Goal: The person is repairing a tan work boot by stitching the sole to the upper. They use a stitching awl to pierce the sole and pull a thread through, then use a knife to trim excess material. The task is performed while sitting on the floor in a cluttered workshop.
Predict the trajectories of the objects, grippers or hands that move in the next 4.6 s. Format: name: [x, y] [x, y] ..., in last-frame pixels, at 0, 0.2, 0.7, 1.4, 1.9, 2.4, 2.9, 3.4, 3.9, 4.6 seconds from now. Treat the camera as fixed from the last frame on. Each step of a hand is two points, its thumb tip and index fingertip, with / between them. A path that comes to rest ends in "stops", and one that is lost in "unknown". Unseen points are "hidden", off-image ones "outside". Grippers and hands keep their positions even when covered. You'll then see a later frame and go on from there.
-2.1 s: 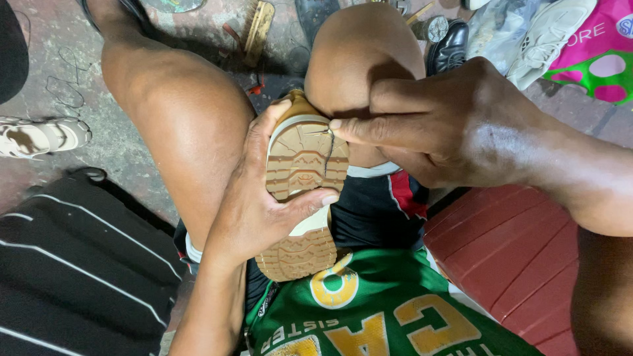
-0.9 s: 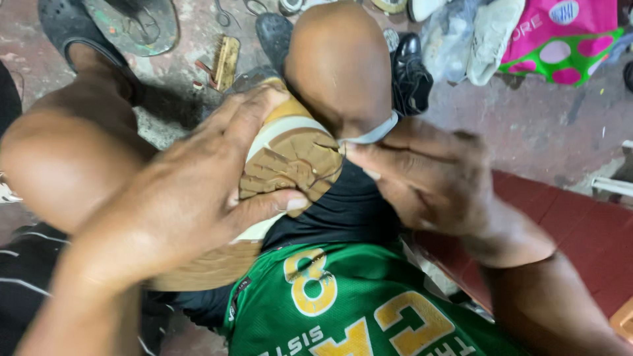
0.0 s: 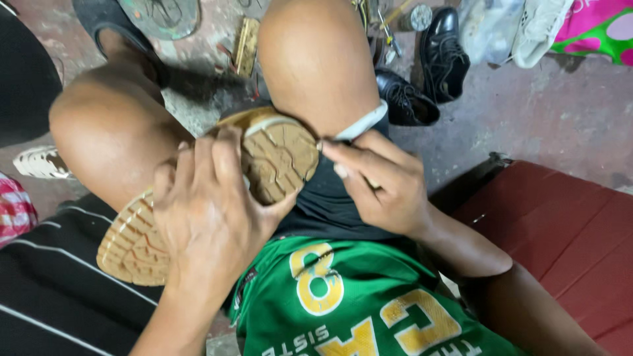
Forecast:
tan work boot: [223, 193] [222, 191] [216, 192] [206, 181] [213, 189] stops
wooden-handled stitching awl: [334, 151] [334, 152] [333, 155] [329, 151] [326, 160] [319, 157] [320, 155] [331, 158] [329, 160] [325, 158]
left hand: [297, 190]/[233, 126] [312, 196]/[246, 148] [254, 198]/[279, 167] [251, 192]/[279, 158] [268, 191]/[283, 164] [270, 198]/[286, 168] [271, 198]/[281, 165] [275, 199]/[280, 162] [275, 200]/[277, 160] [271, 199]/[274, 159]
right hand: [342, 159]/[327, 141] [343, 161]/[330, 142] [343, 164]/[327, 144] [342, 160]/[327, 143] [339, 167]/[324, 149] [332, 166]/[315, 147] [336, 164]/[316, 145] [358, 163]/[328, 148] [360, 169]/[324, 150] [350, 174]/[320, 151]

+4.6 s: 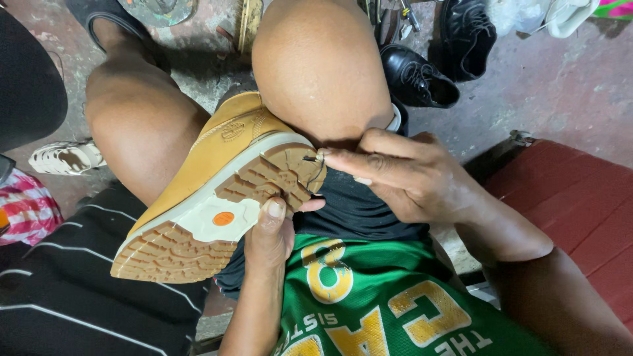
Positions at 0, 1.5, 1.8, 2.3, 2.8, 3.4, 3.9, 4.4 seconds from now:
wooden-handled stitching awl: [333, 162] [321, 152] [318, 151] [311, 148] [302, 146] [307, 154] [295, 146] [274, 147]
left hand: [277, 204]/[280, 155] [283, 199]/[285, 159] [284, 198]/[285, 159] [280, 197]/[288, 164] [281, 199]/[289, 165] [280, 202]/[283, 161] [283, 197]/[299, 170] [278, 198]/[301, 174]
right hand: [360, 178]/[328, 157] [346, 162]/[318, 142] [344, 163]/[314, 141] [335, 159]/[303, 139] [333, 161]/[300, 139] [336, 157]/[306, 155] [329, 148]/[288, 143] [313, 147]/[266, 142]

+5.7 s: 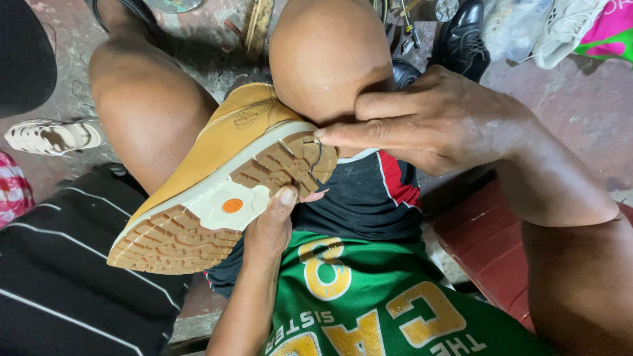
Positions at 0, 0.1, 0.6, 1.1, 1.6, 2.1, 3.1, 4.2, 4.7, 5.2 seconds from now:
wooden-handled stitching awl: [329, 141] [330, 141] [330, 141] [327, 141] [326, 140] [319, 139] [301, 136] [290, 136] stops
left hand: [290, 192]/[298, 154] [291, 192]/[298, 154] [291, 192]/[295, 152] [289, 193]/[287, 147] [292, 192]/[292, 149] [294, 189]/[312, 169] [292, 189]/[305, 165] [289, 187]/[303, 162] [285, 185]/[307, 164] [287, 183]/[301, 158]
right hand: [375, 144]/[329, 136] [375, 142]/[326, 135] [379, 143]/[329, 138] [371, 148]/[326, 140] [356, 143]/[319, 139] [363, 144]/[321, 137] [348, 146]/[303, 133] [345, 131]/[296, 131] [335, 142]/[294, 131] [342, 140]/[298, 128]

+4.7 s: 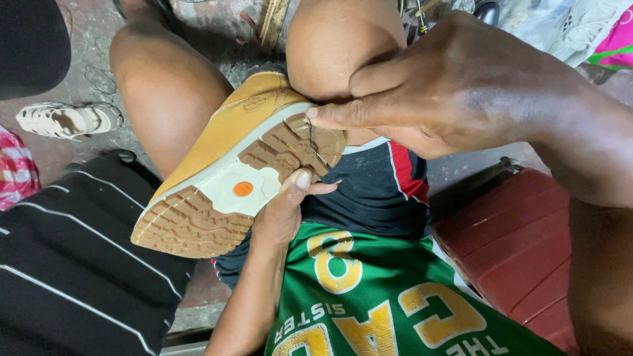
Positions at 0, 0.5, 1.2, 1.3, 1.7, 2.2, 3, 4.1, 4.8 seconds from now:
tan work boot: [238, 168] [240, 168] [241, 166] [242, 168] [243, 173] [253, 175] [228, 134] [218, 121] [218, 125]
wooden-handled stitching awl: [320, 122] [319, 120] [321, 119] [323, 121] [344, 129] [414, 150] [420, 136] [384, 130] [363, 109]
left hand: [302, 177]/[321, 159] [304, 176]/[316, 152] [303, 175]/[312, 148] [304, 176]/[313, 148] [284, 179]/[299, 146] [292, 177]/[299, 141] [295, 149]/[298, 120] [293, 137]/[291, 118] [287, 135]/[290, 115]
right hand: [365, 130]/[328, 116] [371, 129]/[331, 114] [368, 136]/[325, 120] [367, 143]/[329, 120] [380, 138]/[345, 125] [411, 155]/[389, 132] [377, 151]/[409, 95] [368, 130]/[378, 84] [369, 121]/[366, 90]

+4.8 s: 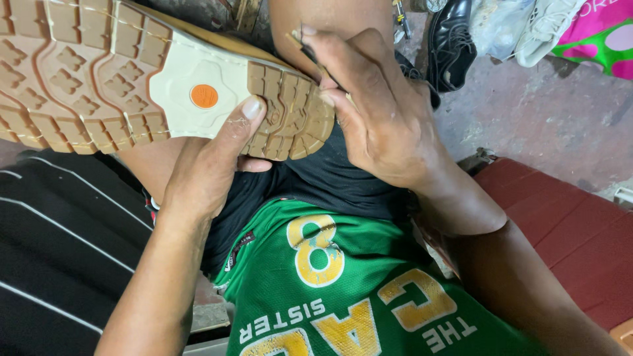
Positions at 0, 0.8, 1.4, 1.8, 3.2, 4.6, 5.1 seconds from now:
tan work boot: [166, 84] [150, 72] [156, 74] stops
wooden-handled stitching awl: [326, 71] [360, 107] [347, 134] [346, 173] [353, 162] [348, 161] [348, 161]
left hand: [249, 104]/[258, 90] [292, 143]/[288, 122] [296, 205]/[272, 211] [302, 172]/[283, 162] [289, 154]/[274, 124] [289, 149]/[282, 140] [268, 139]/[264, 127]
right hand: [335, 88]/[327, 46] [347, 106]/[346, 75] [344, 134]/[339, 116] [339, 177]/[337, 162] [344, 170]/[349, 139] [340, 170]/[344, 133] [346, 171]/[345, 135]

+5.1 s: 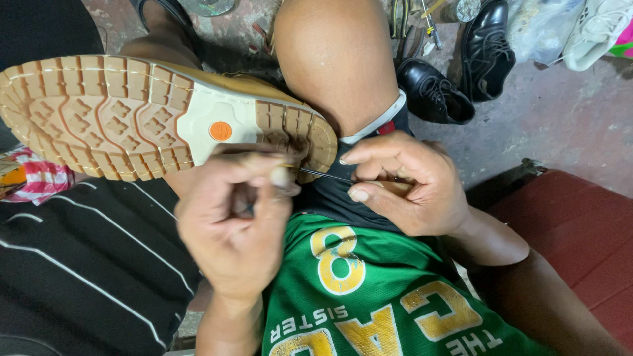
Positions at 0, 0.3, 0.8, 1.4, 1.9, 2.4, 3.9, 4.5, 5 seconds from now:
tan work boot: [170, 121] [170, 121] [178, 123] [172, 86] [178, 89] [180, 82] [187, 81] [191, 85] [189, 92]
wooden-handled stitching awl: [358, 182] [380, 143] [366, 143] [329, 163] [359, 182] [349, 172] [348, 169] [346, 164] [340, 164]
left hand: [277, 167]/[272, 158] [242, 208]/[255, 209] [278, 160]/[268, 130] [270, 165]/[247, 153] [272, 163]/[250, 137] [268, 158]/[246, 129] [274, 153]/[253, 129] [287, 160]/[275, 140] [288, 164]/[281, 149]
right hand: [357, 191]/[355, 157] [387, 152]/[382, 133] [354, 148]/[351, 123] [315, 176]/[320, 136] [359, 182]/[353, 160] [356, 179]/[343, 159] stops

